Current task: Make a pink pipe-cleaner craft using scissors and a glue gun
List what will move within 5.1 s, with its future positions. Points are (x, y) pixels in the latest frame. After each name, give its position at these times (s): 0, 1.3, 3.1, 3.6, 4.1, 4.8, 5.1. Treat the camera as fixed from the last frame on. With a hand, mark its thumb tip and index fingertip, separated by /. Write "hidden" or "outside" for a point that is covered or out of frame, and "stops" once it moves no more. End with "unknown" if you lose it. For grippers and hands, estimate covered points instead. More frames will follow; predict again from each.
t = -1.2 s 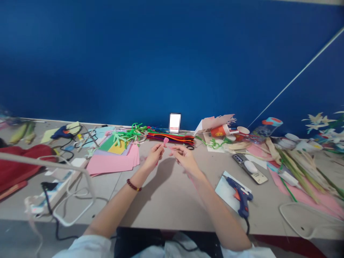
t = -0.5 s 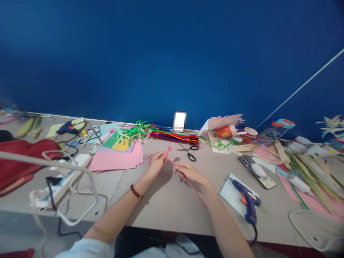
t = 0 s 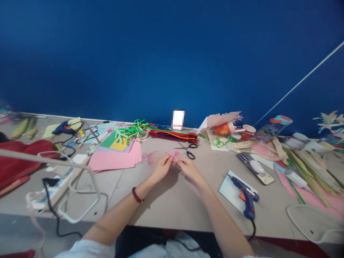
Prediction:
pink pipe cleaner with coiled knot: (176, 156) (166, 149) (158, 144) (154, 144) (157, 144) stops
black-handled scissors: (189, 150) (189, 150) (191, 147) (166, 170) (165, 164) stops
left hand: (172, 158)/(172, 165) (166, 151)/(165, 157) (158, 146)/(158, 152) (154, 145)/(156, 151) (158, 147)/(159, 154) stops
right hand: (176, 160)/(174, 165) (175, 159)/(173, 165) (194, 150)/(194, 148) (167, 170)/(164, 180) (165, 162)/(163, 170) stops

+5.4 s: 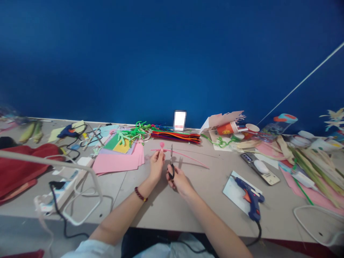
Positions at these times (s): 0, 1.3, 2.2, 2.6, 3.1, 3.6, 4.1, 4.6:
black-handled scissors: (171, 166) (173, 166) (173, 168) (173, 168) (174, 166) (175, 164) (175, 164) (179, 164)
right hand: (168, 164)/(169, 172) (169, 164)/(170, 172) (167, 167)/(170, 174) (168, 166)/(170, 175) (172, 164)/(168, 174) (174, 162)/(171, 172) (173, 163)/(171, 173) (176, 161)/(176, 170)

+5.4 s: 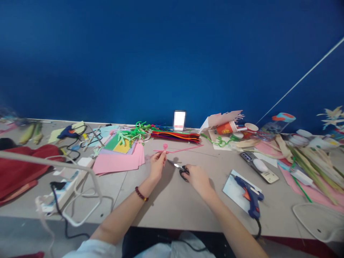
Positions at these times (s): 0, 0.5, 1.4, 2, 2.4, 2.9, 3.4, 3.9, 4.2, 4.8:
pink pipe cleaner with coiled knot: (165, 148) (166, 150) (178, 156) stops
left hand: (166, 151)/(168, 154) (168, 151)/(169, 155) (179, 159)/(179, 164) (180, 159)/(176, 160) (175, 156)/(173, 160) (176, 157)/(174, 161) stops
right hand: (184, 173)/(186, 174) (181, 173)/(179, 173) (184, 163)/(183, 165) (185, 162)/(184, 165) (185, 161)/(184, 161) (184, 162)/(184, 164) (185, 162)/(184, 165) (183, 164)/(183, 167) stops

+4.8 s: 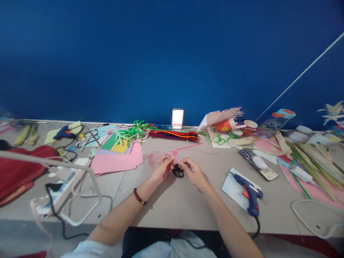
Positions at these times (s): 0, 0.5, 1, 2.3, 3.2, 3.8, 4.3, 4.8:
right hand: (181, 163)/(181, 166) (184, 161)/(183, 164) (185, 160)/(183, 162) (188, 158)/(185, 159) (188, 157)/(185, 158) (182, 161)/(183, 164) stops

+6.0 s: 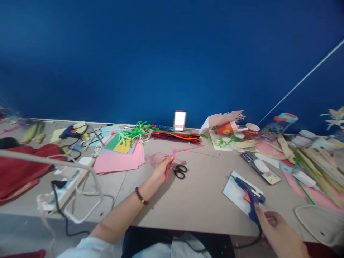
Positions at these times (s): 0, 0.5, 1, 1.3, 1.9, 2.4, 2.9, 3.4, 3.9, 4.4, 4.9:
blue glue gun with orange trigger: hidden (261, 198) (229, 177) (205, 168) (199, 170) stops

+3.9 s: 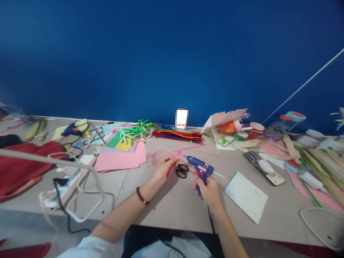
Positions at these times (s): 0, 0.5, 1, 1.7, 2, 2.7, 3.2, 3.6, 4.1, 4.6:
blue glue gun with orange trigger: (202, 170) (201, 169) (201, 169) (200, 170) (201, 170) (201, 170) (200, 172) (215, 173) (265, 198) hidden
right hand: (195, 174)/(192, 175) (195, 174)/(192, 175) (194, 173)/(192, 176) (193, 175)/(190, 178) (195, 174)/(192, 176) (194, 174)/(193, 178) (194, 176)/(193, 177) (213, 174)/(207, 177) (258, 196)/(254, 207) unknown

